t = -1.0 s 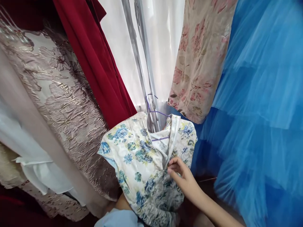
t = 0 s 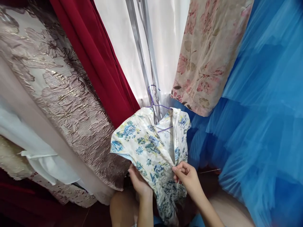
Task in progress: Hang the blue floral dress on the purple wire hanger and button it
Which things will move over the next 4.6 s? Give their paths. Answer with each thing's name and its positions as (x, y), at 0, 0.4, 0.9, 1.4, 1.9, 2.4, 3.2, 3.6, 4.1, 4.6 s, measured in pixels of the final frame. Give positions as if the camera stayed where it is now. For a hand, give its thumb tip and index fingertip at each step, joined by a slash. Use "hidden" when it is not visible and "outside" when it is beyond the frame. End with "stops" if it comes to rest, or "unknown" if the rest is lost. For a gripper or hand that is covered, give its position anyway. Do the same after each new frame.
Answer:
blue floral dress: (155, 158) (160, 148) (159, 147) (160, 148) (152, 142) (170, 156) (182, 170) (163, 160) (149, 156) (152, 158)
right hand: (173, 167)/(177, 173) (169, 171)/(172, 178) (157, 119)/(159, 125) (159, 123)/(160, 126) (164, 142)/(167, 145) (165, 174)/(163, 168) (191, 141)/(191, 142) (169, 126)/(167, 125) (170, 135)/(174, 138) (170, 137)/(171, 140)

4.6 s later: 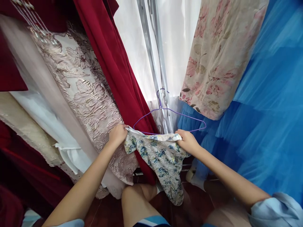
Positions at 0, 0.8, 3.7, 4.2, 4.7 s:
blue floral dress: (160, 158) (162, 157) (167, 145) (164, 149) (168, 153)
purple wire hanger: (165, 119) (165, 119) (169, 107) stops
left hand: (124, 130)/(128, 127) (133, 124)/(136, 124) (148, 177)/(158, 155) unknown

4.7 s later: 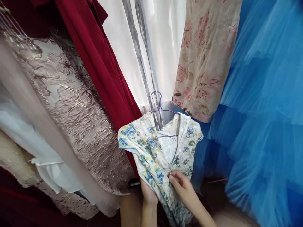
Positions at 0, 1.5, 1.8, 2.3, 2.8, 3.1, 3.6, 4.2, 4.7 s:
blue floral dress: (162, 161) (165, 155) (164, 152) (166, 155) (164, 149) (160, 144) (183, 158) (189, 175) (196, 176)
right hand: (170, 176)/(169, 180) (159, 131)/(161, 136) (162, 122)/(163, 128) (164, 131)/(166, 135) (163, 139)/(166, 143) (166, 150)/(170, 154) (173, 169)/(170, 157) (188, 168)/(188, 167) (208, 141)/(207, 137)

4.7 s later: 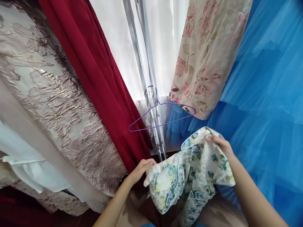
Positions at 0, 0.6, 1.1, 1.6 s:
blue floral dress: (192, 173) (158, 156) (157, 158) (154, 162)
left hand: (155, 163)/(155, 172) (123, 140)/(125, 144) (119, 138)/(125, 138) (117, 135)/(123, 135)
right hand: (205, 138)/(204, 134) (172, 129)/(174, 130) (173, 132)/(175, 132) (171, 132)/(175, 133)

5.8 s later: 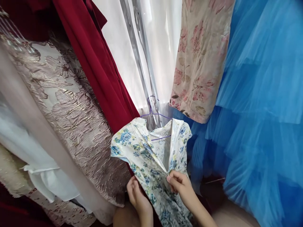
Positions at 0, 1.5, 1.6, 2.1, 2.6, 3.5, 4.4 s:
blue floral dress: (156, 165) (160, 160) (160, 160) (155, 151) (163, 156) (178, 187) (152, 160)
left hand: (136, 182)/(135, 177) (149, 143)/(147, 134) (149, 135)/(149, 129) (131, 119)/(133, 120) unknown
right hand: (167, 176)/(172, 185) (156, 131)/(155, 138) (156, 131)/(156, 138) (159, 144)/(160, 150) (164, 164)/(165, 170) (174, 151)/(172, 154) (173, 134)/(171, 138)

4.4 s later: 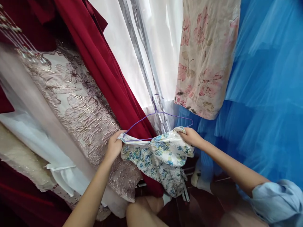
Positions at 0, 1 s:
left hand: (122, 139)/(127, 133) (119, 131)/(121, 127)

